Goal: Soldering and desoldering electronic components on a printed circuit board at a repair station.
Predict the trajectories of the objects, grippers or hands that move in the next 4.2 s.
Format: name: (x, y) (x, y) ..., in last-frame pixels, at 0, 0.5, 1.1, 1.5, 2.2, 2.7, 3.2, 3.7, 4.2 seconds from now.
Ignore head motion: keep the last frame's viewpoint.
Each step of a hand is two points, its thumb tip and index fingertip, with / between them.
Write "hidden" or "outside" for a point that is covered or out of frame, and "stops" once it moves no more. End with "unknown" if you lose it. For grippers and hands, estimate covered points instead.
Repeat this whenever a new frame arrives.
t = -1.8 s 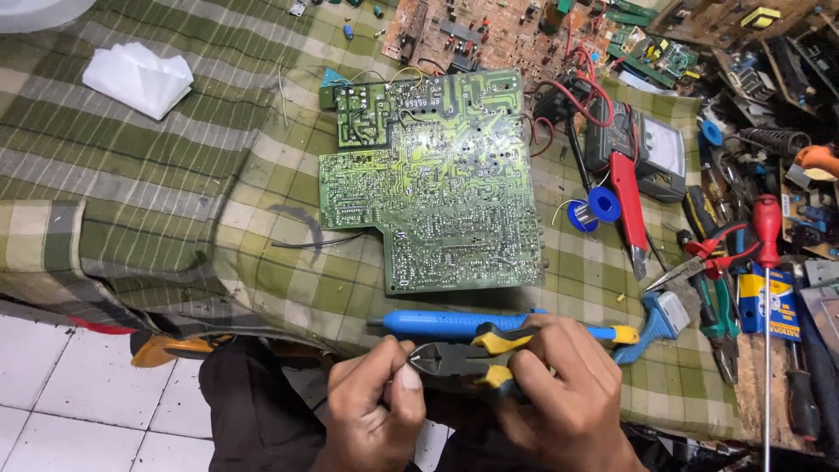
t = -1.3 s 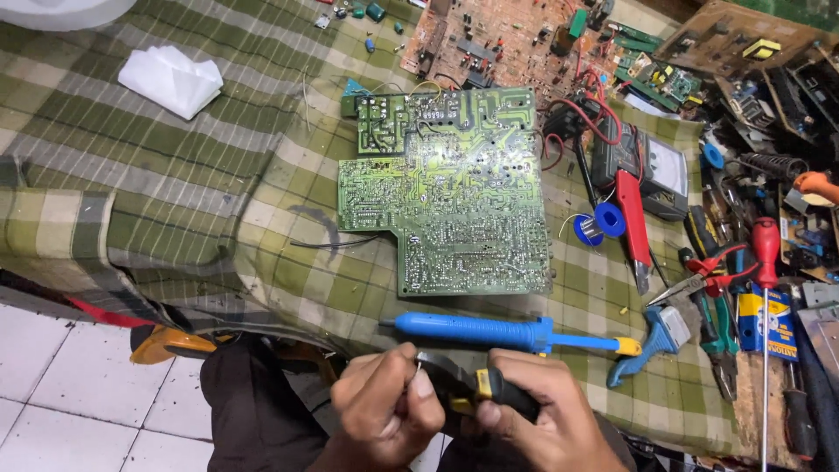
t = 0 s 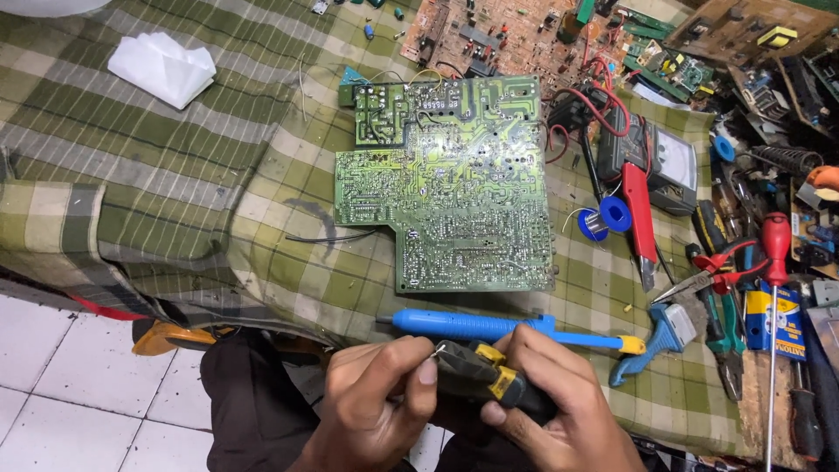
yellow and black cutting pliers: (497, 374) (495, 372) (496, 374) (496, 374) (492, 371) (497, 364) (485, 380) (498, 365) (512, 365)
short thin wire: (435, 353) (433, 350) (435, 350) (435, 346) (434, 343) (438, 343) (430, 354) (443, 334) (454, 349)
left hand: (427, 365)/(430, 360) (425, 367)/(428, 361) (426, 365)/(430, 364) (425, 362)/(429, 361) (426, 352)/(429, 360) (432, 351)/(417, 378) (431, 363)/(412, 395) (441, 347)/(440, 327) (439, 362)/(443, 366)
right hand: (480, 402)/(505, 392) (478, 399)/(508, 390) (480, 400)/(503, 389) (478, 400)/(506, 388) (474, 392)/(504, 392) (492, 374)/(540, 395) (494, 411)/(487, 426) (488, 389)/(507, 388) (549, 390)/(546, 379)

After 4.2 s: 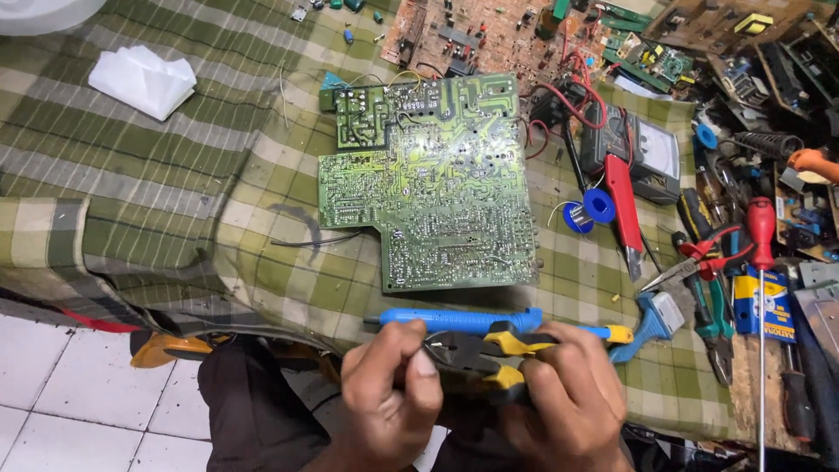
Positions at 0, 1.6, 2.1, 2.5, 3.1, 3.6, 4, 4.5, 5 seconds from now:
yellow and black cutting pliers: (498, 359) (749, 347) (589, 280) (588, 290) stops
short thin wire: (434, 345) hidden (444, 388) (489, 414) outside outside outside (534, 468) (525, 405)
left hand: (418, 358)/(424, 361) (395, 325)/(396, 340) (445, 400)/(441, 401) (483, 428)/(474, 426) outside outside outside outside (506, 405)/(501, 409)
right hand: (528, 380)/(525, 370) (720, 375)/(723, 382) (582, 294)/(610, 289) (510, 430)/(499, 400) outside outside outside (560, 466)/(551, 447) (543, 421)/(543, 401)

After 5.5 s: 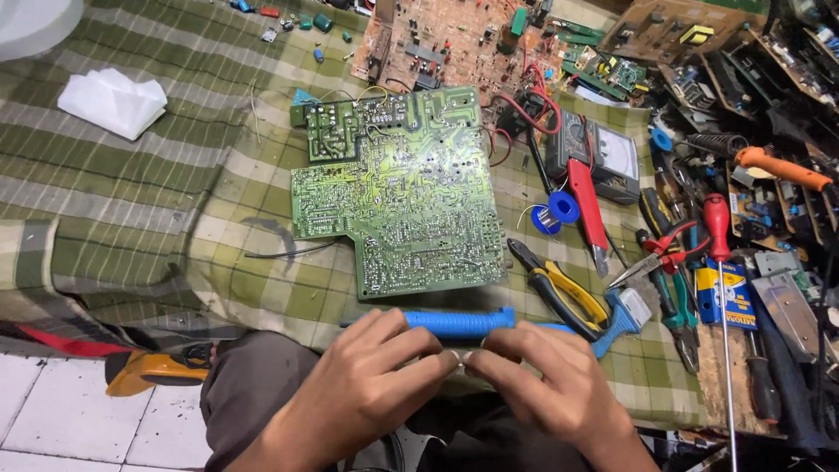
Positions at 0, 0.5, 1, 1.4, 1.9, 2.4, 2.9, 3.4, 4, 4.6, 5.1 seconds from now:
short thin wire: (460, 361) (464, 251) (467, 177) (453, 192) (447, 189) (447, 175) (446, 178) stops
orange-handled soldering iron: (750, 157) (750, 157) (750, 157) (750, 157) (794, 163) (717, 201) (611, 254) (543, 268) (540, 269) (548, 269) (552, 267)
left hand: (445, 360)/(450, 361) (458, 317)/(456, 321) (455, 187)/(459, 180) (444, 201)/(451, 191) (437, 198)/(444, 185) (434, 189)/(444, 174) (433, 182)/(438, 172) (428, 178)/(437, 168) (429, 181)/(437, 168) (442, 189)/(444, 173) (443, 189)/(444, 173)
right hand: (492, 371)/(475, 359) (513, 308)/(506, 315) (755, 197)/(746, 198) (788, 191)/(795, 191) (834, 187)/(814, 176) unknown

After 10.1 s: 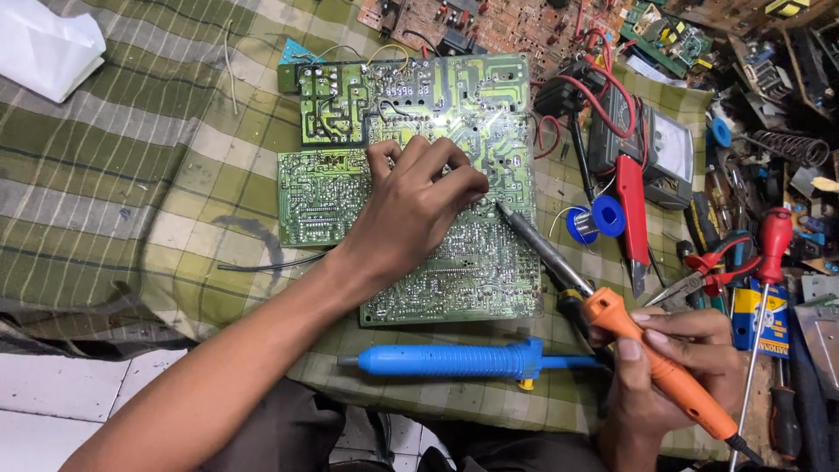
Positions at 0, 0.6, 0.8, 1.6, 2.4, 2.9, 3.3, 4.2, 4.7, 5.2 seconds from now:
orange-handled soldering iron: (606, 308) (610, 310) (604, 311) (608, 310) (639, 312) (608, 305) (607, 310) (607, 310) (635, 314) (643, 313)
right hand: (631, 336)/(662, 349) (638, 337)/(665, 350) (633, 339)/(662, 348) (635, 339)/(662, 347) (672, 342)/(700, 349) (636, 330)/(665, 342) (633, 335)/(660, 343) (634, 337)/(657, 345) (667, 345)/(694, 355) (677, 343)/(704, 354)

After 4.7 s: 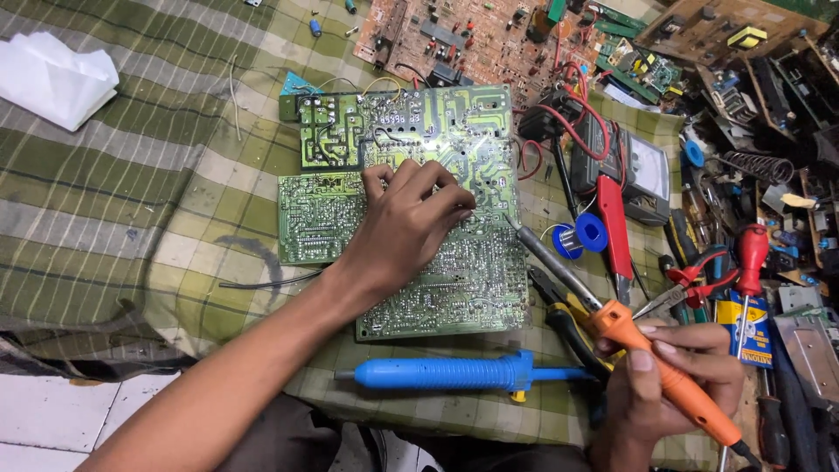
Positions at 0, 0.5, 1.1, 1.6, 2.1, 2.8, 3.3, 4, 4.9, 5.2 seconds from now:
short thin wire: (475, 212) (473, 212) (473, 212) (472, 209) (464, 195) (480, 212) stops
orange-handled soldering iron: (613, 321) (620, 320) (621, 319) (623, 319) (630, 322) (611, 320) (590, 315) (582, 321) stops
left hand: (467, 222)/(466, 201) (464, 221)/(467, 202) (464, 221)/(465, 201) (465, 216)/(465, 200) (458, 198)/(457, 187) (475, 225)/(474, 196) (473, 227)/(470, 208) stops
right hand: (643, 349)/(669, 358) (651, 347)/(677, 357) (654, 347)/(677, 357) (657, 345)/(680, 356) (663, 348)/(683, 358) (641, 344)/(664, 355) (616, 337)/(640, 347) (607, 348)/(629, 352) (610, 351)/(630, 356) (613, 356)/(636, 360)

